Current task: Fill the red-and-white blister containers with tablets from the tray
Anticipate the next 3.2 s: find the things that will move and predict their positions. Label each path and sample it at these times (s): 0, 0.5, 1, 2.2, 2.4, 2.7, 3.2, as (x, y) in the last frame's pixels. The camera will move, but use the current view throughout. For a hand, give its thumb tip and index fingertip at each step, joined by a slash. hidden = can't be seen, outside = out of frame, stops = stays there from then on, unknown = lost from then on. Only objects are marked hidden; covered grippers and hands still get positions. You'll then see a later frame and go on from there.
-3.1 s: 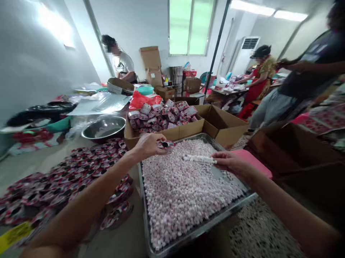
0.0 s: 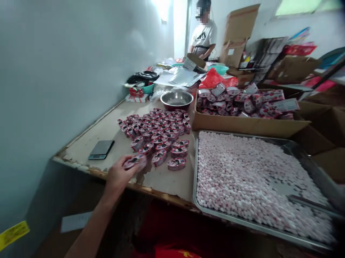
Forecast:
narrow metal scoop: hidden (253, 167) (255, 167) (260, 151) (266, 150) (305, 174) (263, 171)
red-and-white blister container: (135, 163) (158, 144) hidden hidden hidden hidden hidden
red-and-white blister container: hidden hidden hidden (237, 154) (240, 155) (240, 152) (225, 140)
left hand: (143, 163)/(137, 158) (177, 113)/(177, 108) (219, 106)/(224, 98) (238, 164)/(236, 152) (242, 166)/(240, 155) (243, 159)/(242, 152) (231, 149)/(228, 138)

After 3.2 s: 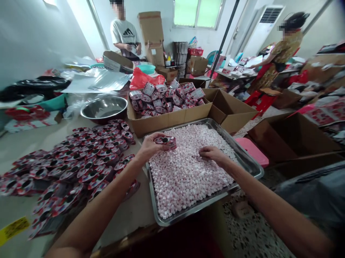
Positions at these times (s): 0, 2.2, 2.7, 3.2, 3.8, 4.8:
narrow metal scoop: (200, 153) (219, 155) (210, 149) (203, 143) (199, 136) (218, 153)
red-and-white blister container: (165, 142) (70, 212) hidden hidden hidden hidden
red-and-white blister container: hidden hidden hidden (142, 102) (172, 140) (164, 136)
left hand: (172, 149)/(168, 138) (88, 202)/(80, 193) (142, 101)/(138, 90) (143, 103)/(142, 102) (178, 145)/(173, 136) (170, 142)/(165, 134)
right hand: (197, 155)/(198, 155) (225, 152)/(224, 154) unknown

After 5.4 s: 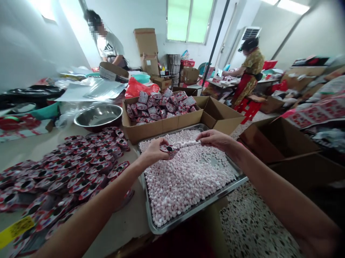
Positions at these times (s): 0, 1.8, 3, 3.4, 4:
narrow metal scoop: (187, 144) hidden (228, 159) (195, 154) (190, 145)
red-and-white blister container: (169, 150) (161, 155) hidden hidden hidden
left hand: (173, 157)/(169, 147) (170, 160)/(166, 149) (131, 117)/(129, 115) unknown

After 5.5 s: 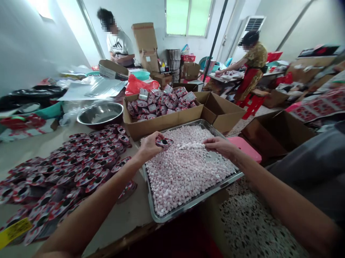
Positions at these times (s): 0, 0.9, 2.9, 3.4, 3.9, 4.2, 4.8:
narrow metal scoop: (193, 146) (211, 134) (150, 167) (105, 161) (110, 146) (197, 137) (196, 141)
red-and-white blister container: (164, 143) (169, 152) hidden hidden hidden hidden hidden
cluster of red-and-white blister containers: (73, 166) (73, 166) (92, 168) (96, 162) (78, 160) stops
left hand: (169, 148)/(164, 140) (177, 158)/(170, 147) (77, 234)/(2, 239) (94, 204)/(54, 195) (62, 169)/(45, 156) (155, 103)/(159, 99) (162, 104)/(156, 94)
right hand: (204, 148)/(203, 147) (222, 130)/(219, 132) (151, 175)/(149, 172) (106, 170)/(104, 169) (108, 156)/(110, 162) (205, 138)/(205, 141) (197, 142)/(195, 144)

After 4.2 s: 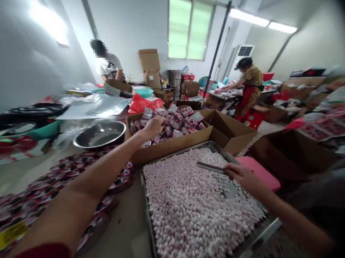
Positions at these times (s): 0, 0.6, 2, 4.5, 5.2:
narrow metal scoop: (212, 168) (208, 169) (229, 166) hidden (206, 188)
red-and-white blister container: hidden (161, 120) (186, 178) (129, 209) (130, 202)
left hand: (161, 126)/(166, 121) (170, 127)/(163, 117) (196, 191)/(190, 175) (131, 217)/(127, 205) (173, 138)/(175, 132)
right hand: (224, 171)/(224, 174) (210, 171)/(208, 173) (244, 165)/(245, 169) unknown

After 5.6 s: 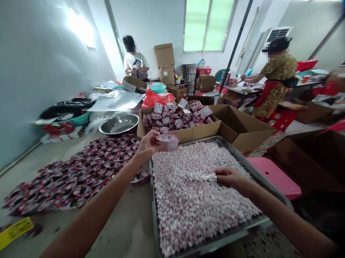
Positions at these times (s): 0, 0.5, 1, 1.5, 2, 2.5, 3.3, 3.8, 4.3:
narrow metal scoop: (201, 176) (197, 174) (202, 170) (211, 162) (208, 171) (196, 165) (243, 180) (210, 180) (202, 177)
red-and-white blister container: (168, 142) (176, 174) (183, 172) (183, 170) (167, 164) (180, 171) (134, 195) (125, 205) (125, 205)
left hand: (168, 147)/(161, 138) (175, 164)/(172, 164) (184, 181)/(181, 171) (185, 178)/(179, 168) (172, 171)/(169, 160) (186, 181)/(183, 167) (140, 201)/(135, 188) (147, 147)/(143, 144) (163, 128)/(159, 125)
right hand: (213, 180)/(215, 183) (212, 180)/(216, 179) (214, 172)/(218, 175) (226, 161)/(228, 164) (206, 172)/(205, 173) (209, 160)/(208, 161) (258, 183)/(259, 187) (209, 184)/(212, 188) (211, 174)/(214, 181)

